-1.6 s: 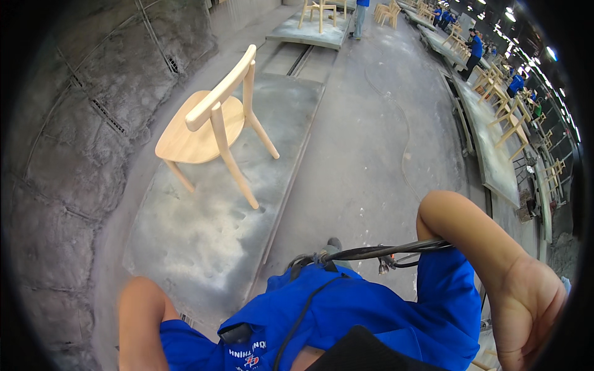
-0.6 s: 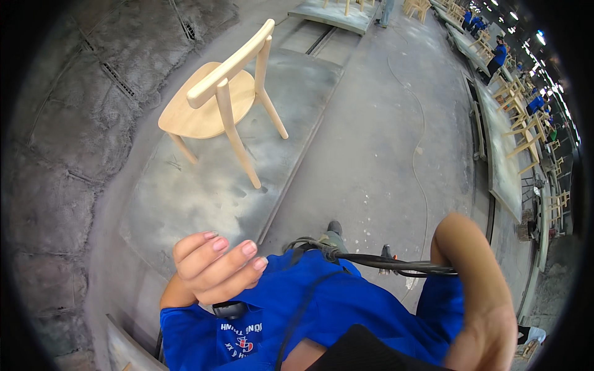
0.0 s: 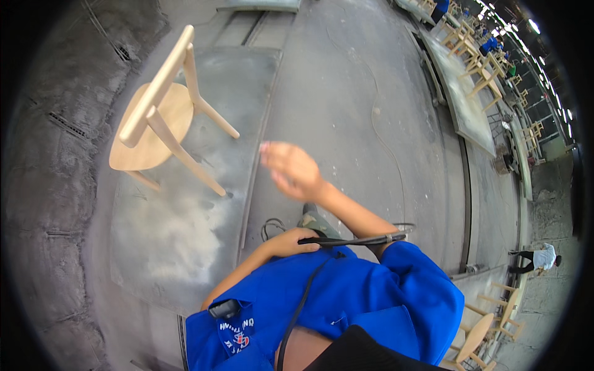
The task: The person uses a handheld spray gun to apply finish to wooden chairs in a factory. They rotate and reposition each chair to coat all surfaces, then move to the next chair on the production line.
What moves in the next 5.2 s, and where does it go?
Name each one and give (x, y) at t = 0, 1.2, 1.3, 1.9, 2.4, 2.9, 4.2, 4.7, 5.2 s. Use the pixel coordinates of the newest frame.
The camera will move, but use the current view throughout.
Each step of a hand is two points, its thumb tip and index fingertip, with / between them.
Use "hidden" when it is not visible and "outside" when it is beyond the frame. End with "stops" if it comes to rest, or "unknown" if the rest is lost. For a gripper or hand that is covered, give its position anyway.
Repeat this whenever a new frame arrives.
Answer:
light wooden chair: (162, 125) (162, 125) (162, 125) (164, 128) (151, 106) (139, 121) (135, 171) (119, 161) (119, 165)
gray metal spray gun: hidden (330, 175) (326, 165) (288, 109) (236, 83) (203, 94) (202, 174) (160, 163) (170, 154)
black spray hose bundle: (348, 241) (372, 165) (367, 155) (305, 135) (266, 75) (240, 81) (231, 169) (200, 162) (204, 158)
left hand: (318, 247)/(318, 239) (357, 152)/(350, 157) (349, 145)/(342, 148) (165, 155)/(151, 163) (119, 122)/(114, 145) (79, 139)/(83, 155) (156, 180)/(156, 188) (151, 185)/(151, 193) (149, 189)/(149, 197)
right hand: (276, 174)/(268, 162) (323, 169)/(327, 177) (319, 157)/(323, 168) (278, 95)/(274, 106) (230, 59)/(226, 77) (202, 74)/(195, 88) (191, 162)/(194, 169) (158, 161)/(155, 157) (166, 153)/(163, 148)

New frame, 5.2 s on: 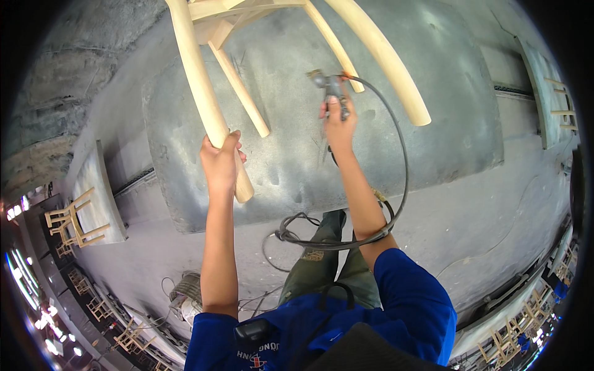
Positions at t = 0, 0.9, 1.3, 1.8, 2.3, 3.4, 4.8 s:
light wooden chair: (246, 19) (178, 17) (171, 19) (274, 10) outside (129, 215) (268, 209)
gray metal spray gun: (332, 90) (370, 161) (473, 144) (466, 75) (524, 52) hidden (475, 351)
black spray hose bundle: (343, 246) (354, 320) (394, 332) (445, 247) (483, 266) (373, 367) outside
left hand: (238, 131)/(231, 133) (239, 137)/(233, 138) (249, 158)/(242, 157) (260, 189)/(250, 188) (266, 195)/(257, 195) (299, 214)/(284, 204) (338, 214)/(336, 199)
right hand: (328, 98)/(335, 82) (373, 177)/(379, 142) (490, 158)/(468, 135) (481, 70)/(464, 71) (543, 67)/(513, 40) unknown

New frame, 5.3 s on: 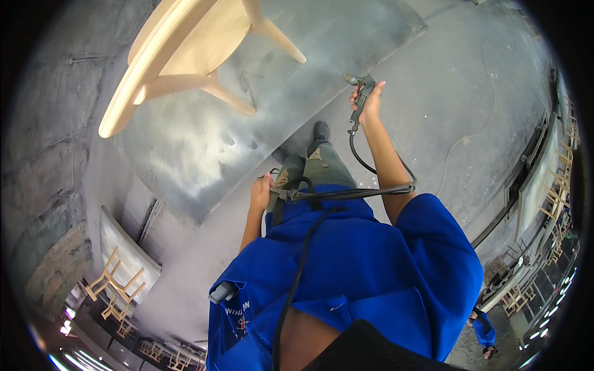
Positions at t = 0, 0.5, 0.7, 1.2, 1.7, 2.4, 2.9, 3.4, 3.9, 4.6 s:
light wooden chair: (195, 45) (195, 45) (195, 45) (195, 45) (195, 45) (168, 67) (202, 101) (235, 35) (216, 47) (216, 47)
gray metal spray gun: (362, 93) (317, 128) (303, 145) (312, 171) (222, 209) (378, 185) (415, 154) (484, 121) (440, 97) (382, 122)
black spray hose bundle: (343, 194) (326, 222) (310, 217) (294, 263) (299, 294) (321, 225) (354, 214) (393, 217) (374, 208) (349, 208)
left hand: (266, 173)/(271, 188) (248, 181)/(255, 195) (227, 194)/(236, 207) (245, 200)/(249, 209) (253, 215)/(260, 219) (113, 145)/(108, 115) (191, 189)/(165, 162) (341, 27)/(329, 5) (323, 156)/(323, 155) (282, 188)/(274, 181)
right hand: (385, 81)/(358, 87) (340, 112)/(309, 124) (321, 131)/(301, 142) (351, 170)/(296, 167) (198, 269)/(232, 170) (404, 184)/(377, 168) (442, 157)/(412, 141) (512, 150)/(468, 102) (475, 106)/(424, 88) (403, 115)/(379, 115)

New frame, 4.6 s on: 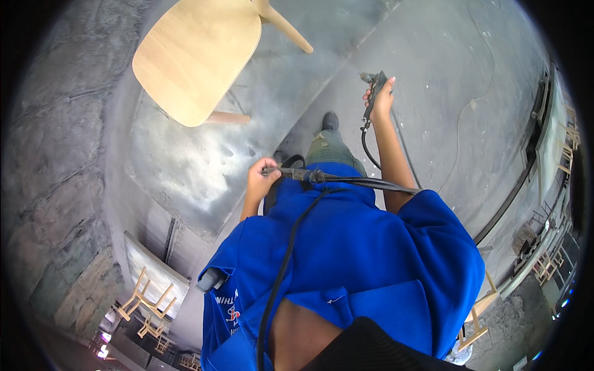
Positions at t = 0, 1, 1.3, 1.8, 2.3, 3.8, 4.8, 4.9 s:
light wooden chair: (202, 54) (202, 54) (202, 54) (202, 54) (202, 54) (213, 55) (192, 140) (191, 137)
gray metal spray gun: (375, 89) (299, 139) (281, 120) (255, 109) (290, 89) (309, 184) (317, 99) (319, 91)
black spray hose bundle: (357, 182) (303, 222) (294, 202) (280, 180) (278, 182) (265, 234) (305, 163) (310, 154)
left hand: (284, 171)/(275, 166) (254, 220)/(245, 215) (247, 216)/(240, 213) (237, 207)/(232, 203) (230, 198)/(224, 192) (175, 136)/(181, 131) (192, 212)/(196, 204) (194, 208)/(198, 200)
right hand: (394, 77)/(371, 83) (312, 130)/(293, 142) (294, 107)/(278, 119) (265, 84)/(250, 97) (311, 88)/(288, 86) (300, 180)/(300, 174) (324, 79)/(314, 98) (326, 70)/(314, 91)

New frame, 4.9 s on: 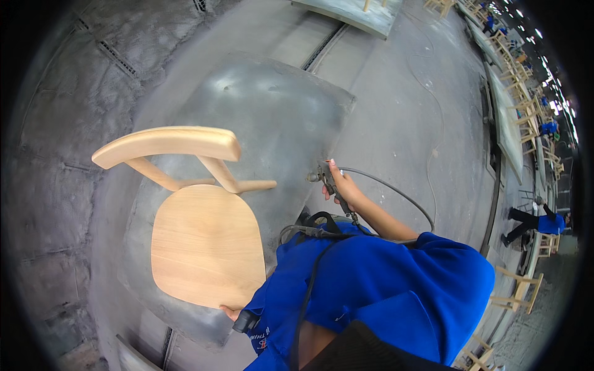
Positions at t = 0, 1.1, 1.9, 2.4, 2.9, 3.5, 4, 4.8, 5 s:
light wooden chair: (206, 234) (211, 178) (230, 156) (245, 99) (196, 89) (180, 100) (175, 111) (186, 108) (186, 106)
gray metal spray gun: (328, 179) (206, 121) (375, 105) (360, 172) (306, 146) (257, 114) (275, 159) (296, 108) (302, 116)
black spray hose bundle: (329, 234) (334, 228) (343, 226) (408, 187) (345, 200) (318, 173) (334, 212) (358, 198) (364, 199)
left hand: (214, 304)/(215, 297) (261, 232)/(255, 229) (277, 208)/(270, 184) (271, 164)/(272, 147) (182, 122)/(162, 113) (171, 122)/(146, 112) (170, 119)/(147, 111) (168, 117)/(158, 114) (167, 115)/(159, 116)
right hand: (332, 160)/(322, 181) (209, 94)/(205, 123) (388, 88)/(377, 83) (361, 156)/(354, 166) (299, 139)/(301, 148) (262, 94)/(252, 111) (276, 147)/(275, 163) (295, 114)/(289, 114) (307, 115)/(299, 125)

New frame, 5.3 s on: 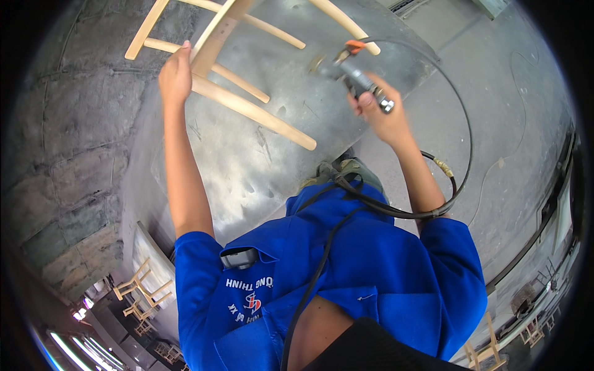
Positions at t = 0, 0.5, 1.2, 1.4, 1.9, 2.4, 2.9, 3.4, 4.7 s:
light wooden chair: (218, 37) (242, 52) (276, 61) (289, 67) (297, 82) stops
gray metal spray gun: (355, 77) (424, 67) (435, 156) (419, 169) (402, 159) (370, 171) (316, 178) (248, 120) (173, 5)
black spray hose bundle: (381, 208) (388, 212) (391, 227) (389, 234) (388, 243) (355, 239) (324, 275) (296, 234) (288, 241)
left hand: (189, 41)/(188, 46) (232, 92)/(217, 74) (278, 120)/(273, 101) (304, 139)/(305, 120) (316, 163)/(323, 158) (302, 212)/(300, 212) (286, 212)/(284, 214) (241, 213)/(250, 221) (245, 193)/(261, 203)
right hand: (358, 91)/(348, 79) (447, 52)/(415, 55) (454, 148)/(435, 148) (440, 161)/(416, 160) (430, 151)/(389, 154) (386, 160)/(368, 166) (308, 188)/(323, 175) (245, 129)/(255, 117) (173, 35)/(180, 2)

